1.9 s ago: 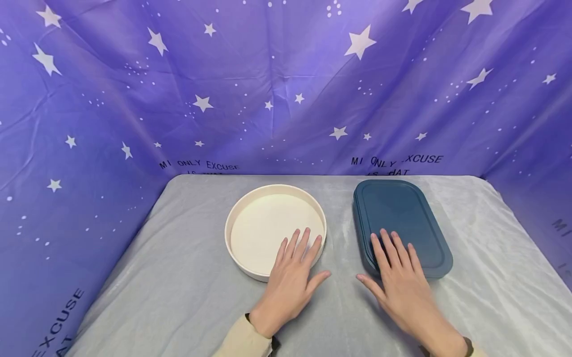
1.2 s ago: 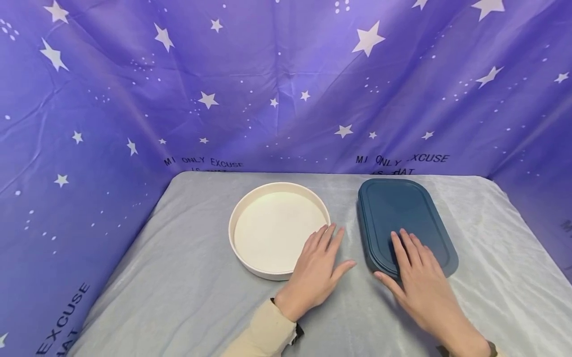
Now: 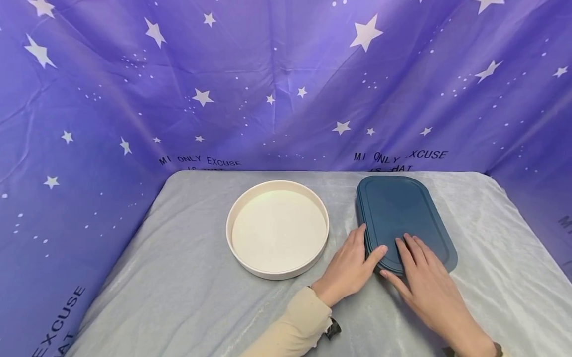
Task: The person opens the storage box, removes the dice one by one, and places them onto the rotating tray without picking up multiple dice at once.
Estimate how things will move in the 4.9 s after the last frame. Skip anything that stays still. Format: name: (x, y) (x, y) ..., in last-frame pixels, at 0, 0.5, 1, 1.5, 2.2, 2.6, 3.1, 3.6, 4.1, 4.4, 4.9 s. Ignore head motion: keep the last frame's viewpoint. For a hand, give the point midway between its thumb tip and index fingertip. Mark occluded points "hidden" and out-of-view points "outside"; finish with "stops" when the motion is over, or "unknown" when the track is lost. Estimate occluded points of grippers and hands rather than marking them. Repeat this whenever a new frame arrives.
dark teal box lid: (406, 221) (406, 221) (406, 221) (406, 221) (405, 221) (405, 222) (405, 221) (408, 219) (409, 216) (412, 215) (417, 212)
right hand: (395, 257) (394, 259) (392, 257) (394, 259) (395, 261) (395, 260) (395, 257) (399, 253) (406, 248) (414, 244) (430, 238)

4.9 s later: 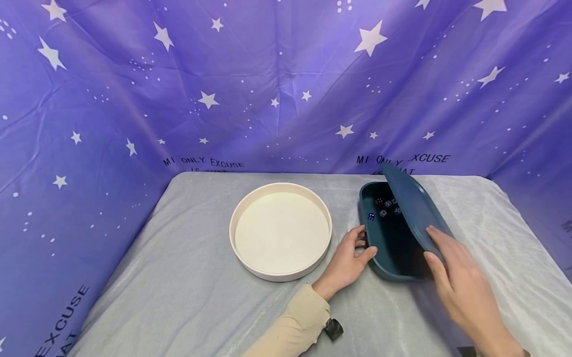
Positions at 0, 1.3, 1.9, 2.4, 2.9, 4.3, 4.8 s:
dark teal box lid: (420, 214) (442, 212) (452, 218) (460, 218) (471, 219) (488, 226) (487, 232)
right hand: (433, 241) (472, 242) (489, 247) (502, 251) (523, 253) (555, 263) (554, 270)

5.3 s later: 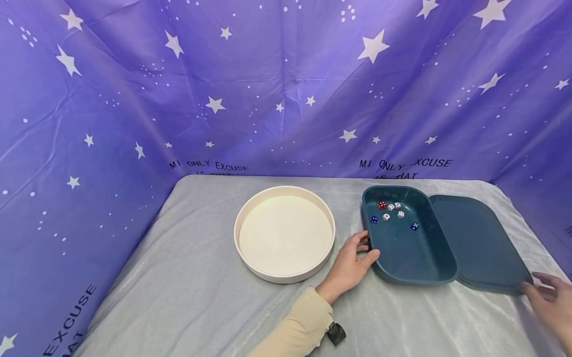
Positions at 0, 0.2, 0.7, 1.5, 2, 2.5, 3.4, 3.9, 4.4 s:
left hand: (379, 242) (378, 242) (378, 238) (359, 222) (328, 216) (296, 215) (255, 216) (240, 215) (241, 221)
right hand: (534, 279) (538, 275) (515, 254) (463, 221) (435, 212) (414, 203) (389, 199) (382, 208) (379, 218)

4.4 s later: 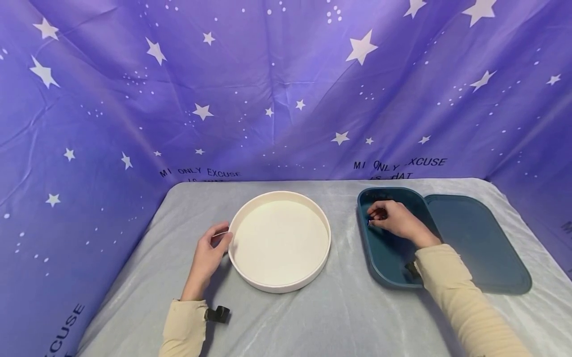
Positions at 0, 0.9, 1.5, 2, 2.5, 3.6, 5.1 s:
blue die: (371, 223) (368, 222) (369, 212) (363, 204) (346, 201) (313, 216) (301, 230)
right hand: (374, 221) (374, 220) (376, 211) (370, 203) (352, 201) (317, 215) (304, 225)

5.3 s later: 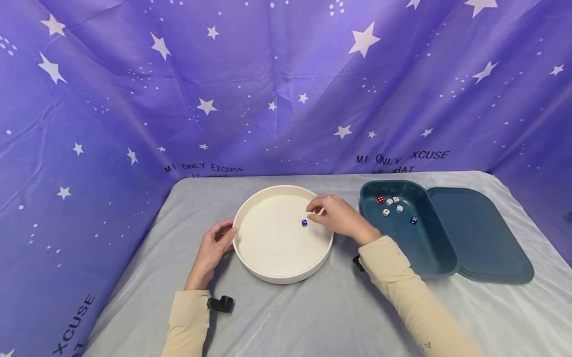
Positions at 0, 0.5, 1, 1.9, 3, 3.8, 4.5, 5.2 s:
right hand: (311, 216) (327, 207) (345, 201) (372, 199) (385, 208) (390, 212) (389, 209) (386, 203)

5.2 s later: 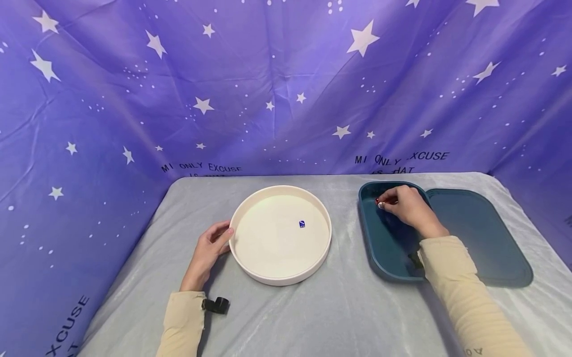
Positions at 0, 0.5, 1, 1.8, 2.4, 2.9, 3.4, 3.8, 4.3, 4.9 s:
white die: (381, 205) (373, 201) (362, 197) (338, 199) (323, 203) (312, 212) (306, 222) (305, 226) (311, 232) (311, 232)
right hand: (385, 204) (377, 200) (367, 197) (343, 198) (328, 203) (316, 213) (311, 222) (307, 226) (307, 226) (311, 219)

